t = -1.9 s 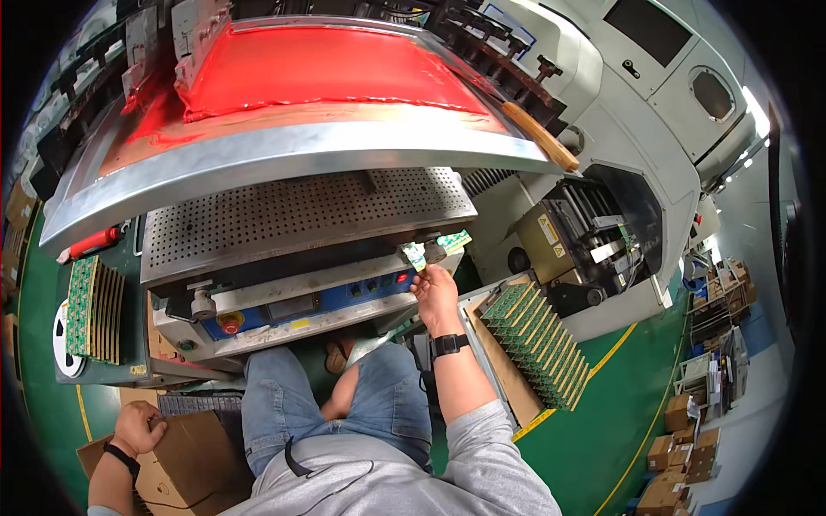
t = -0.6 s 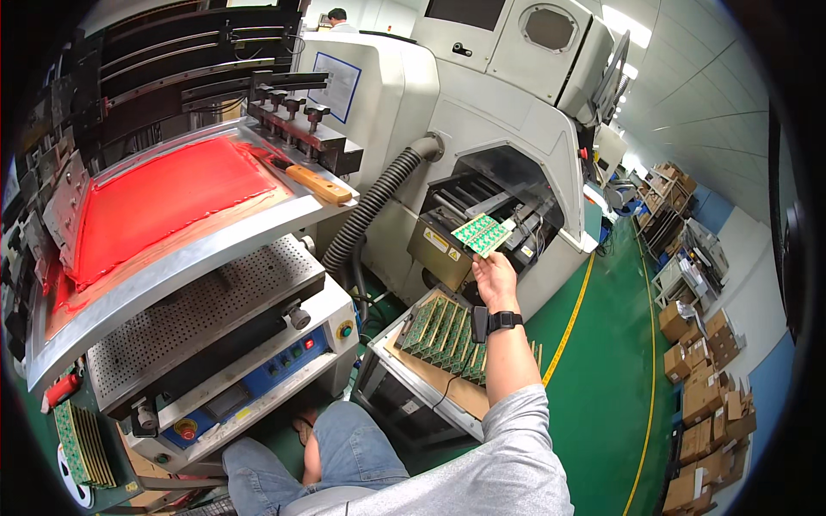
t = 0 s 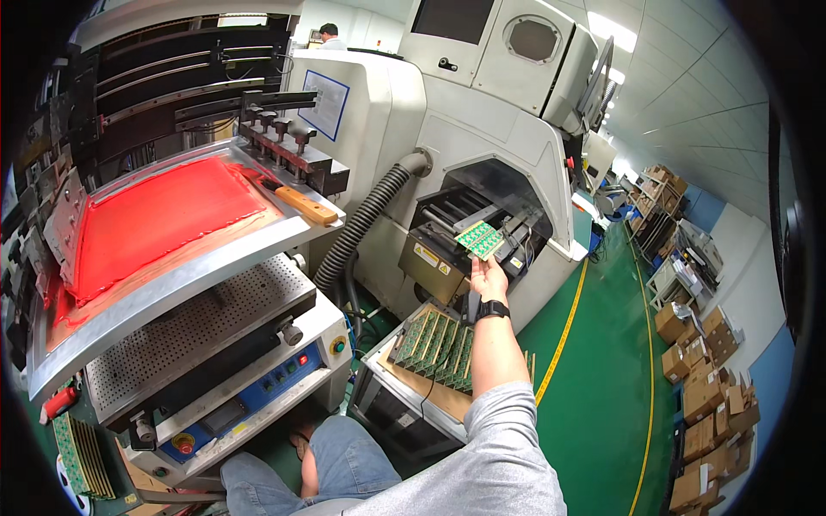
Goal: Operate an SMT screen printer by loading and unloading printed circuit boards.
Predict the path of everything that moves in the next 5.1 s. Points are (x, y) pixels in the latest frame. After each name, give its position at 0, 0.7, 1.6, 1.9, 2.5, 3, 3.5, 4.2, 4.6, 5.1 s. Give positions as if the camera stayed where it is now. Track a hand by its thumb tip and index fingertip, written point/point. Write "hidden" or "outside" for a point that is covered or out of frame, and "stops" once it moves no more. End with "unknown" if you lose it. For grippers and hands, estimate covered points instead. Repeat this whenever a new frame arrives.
green circuit board panel: (70, 454) (70, 454) (70, 454) (70, 454) (70, 454) (70, 454) (72, 451) (39, 405) hidden hidden
left hand: outside outside outside outside outside outside (92, 485)/(72, 468) unknown
right hand: (489, 251)/(484, 249) (445, 254)/(441, 255) (229, 258)/(224, 242) (237, 254)/(233, 230) (329, 212)/(327, 206) (360, 281)/(358, 283) (363, 276)/(360, 276) (220, 286)/(224, 262) (214, 296)/(220, 264) (214, 300)/(218, 266)

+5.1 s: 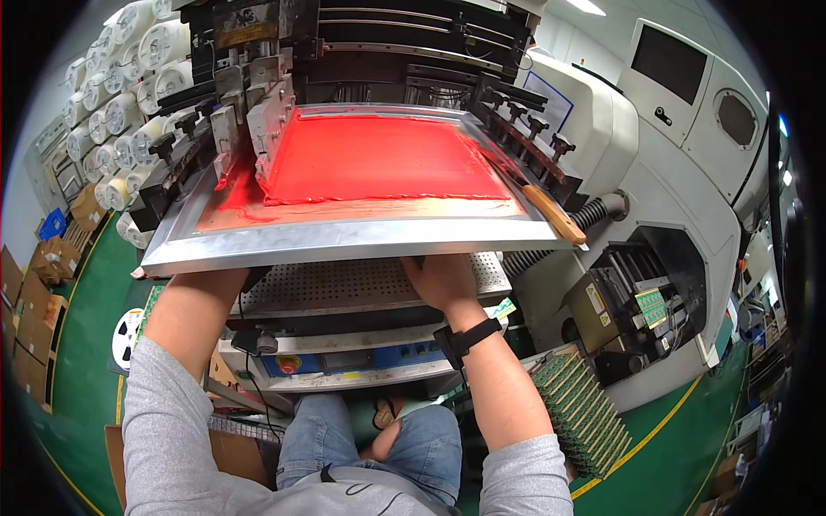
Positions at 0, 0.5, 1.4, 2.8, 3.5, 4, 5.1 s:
left hand: (251, 176)/(264, 170) (274, 192)/(282, 185) (287, 234)/(286, 222) (184, 443)/(181, 438) unknown

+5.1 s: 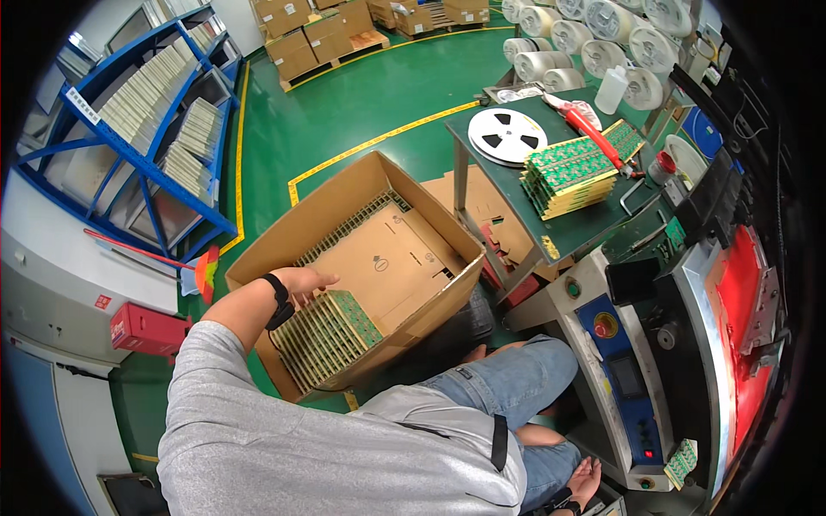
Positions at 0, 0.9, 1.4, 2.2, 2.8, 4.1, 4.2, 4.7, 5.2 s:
bunch of green circuit boards: (343, 325) (346, 309) (362, 263) (396, 259) (519, 128) (567, 152) (566, 152) (575, 160) (568, 161)
left hand: (338, 283)/(321, 291) (363, 285)/(357, 283) (368, 254)/(374, 229) (391, 257)/(393, 212) (466, 98)/(487, 109) (549, 136)/(518, 131) (553, 140)/(519, 107) (590, 181)/(580, 125) (580, 179)/(569, 121)
right hand: (599, 463)/(595, 458) (599, 470)/(598, 460) (600, 466)/(599, 456) (597, 466)/(597, 457) (597, 462)/(597, 455) (590, 449)/(591, 441) (591, 448)/(591, 440) (589, 444)/(590, 438) (589, 440)/(589, 433)

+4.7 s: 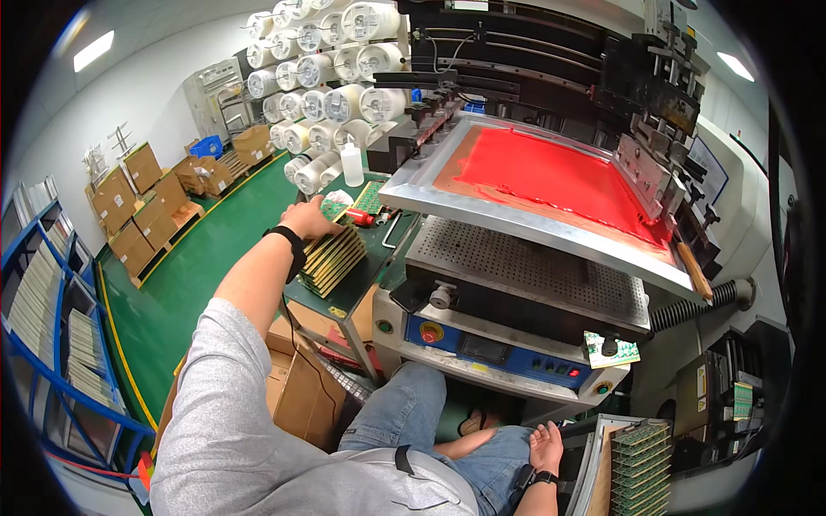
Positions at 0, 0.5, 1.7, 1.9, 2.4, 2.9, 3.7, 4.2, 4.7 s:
bunch of green circuit boards: (327, 226) (328, 232) (325, 231) (317, 234) (318, 235) (321, 233) (326, 242) stops
left hand: (342, 232)/(319, 197) (338, 237)/(313, 200) (336, 232)/(313, 199) (324, 228)/(304, 206) (313, 235)/(314, 229) (334, 245)/(314, 211) (315, 246)/(308, 214) unknown

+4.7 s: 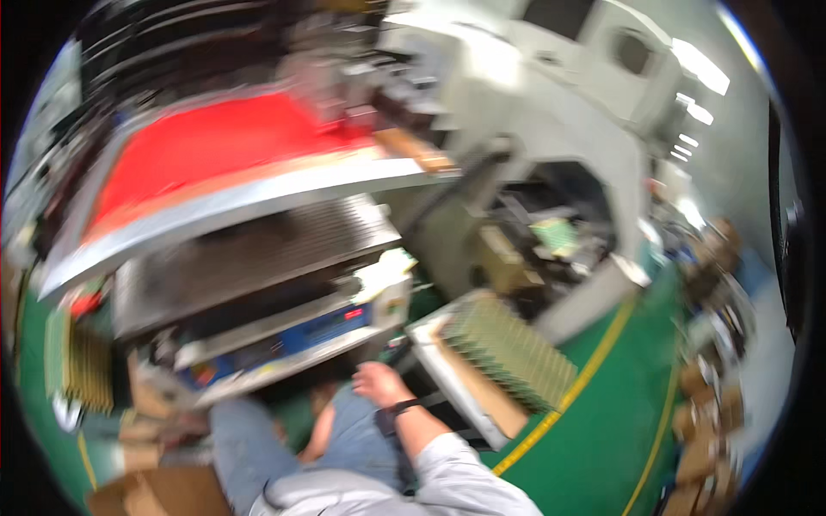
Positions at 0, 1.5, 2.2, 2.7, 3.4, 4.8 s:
bunch of green circuit boards: hidden outside outside hidden (62, 366) (59, 376)
right hand: (368, 366)/(362, 366) (397, 348)/(388, 348) (395, 348)/(388, 349) stops

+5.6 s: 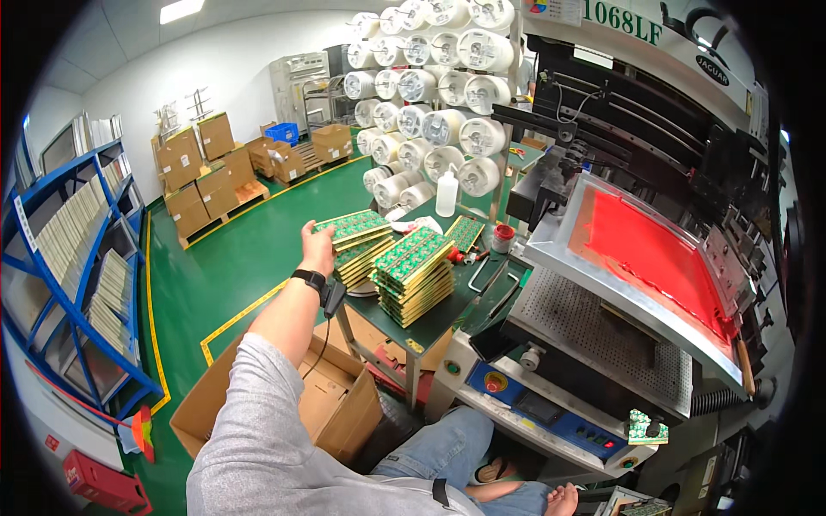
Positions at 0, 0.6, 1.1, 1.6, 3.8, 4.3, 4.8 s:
left hand: (333, 227)/(314, 220) (328, 245)/(309, 234) (388, 272)/(378, 252) (384, 266)/(374, 248) unknown
right hand: (570, 485)/(571, 485) (569, 481)/(567, 479) (573, 481)/(572, 479) (629, 450)/(626, 448) unknown

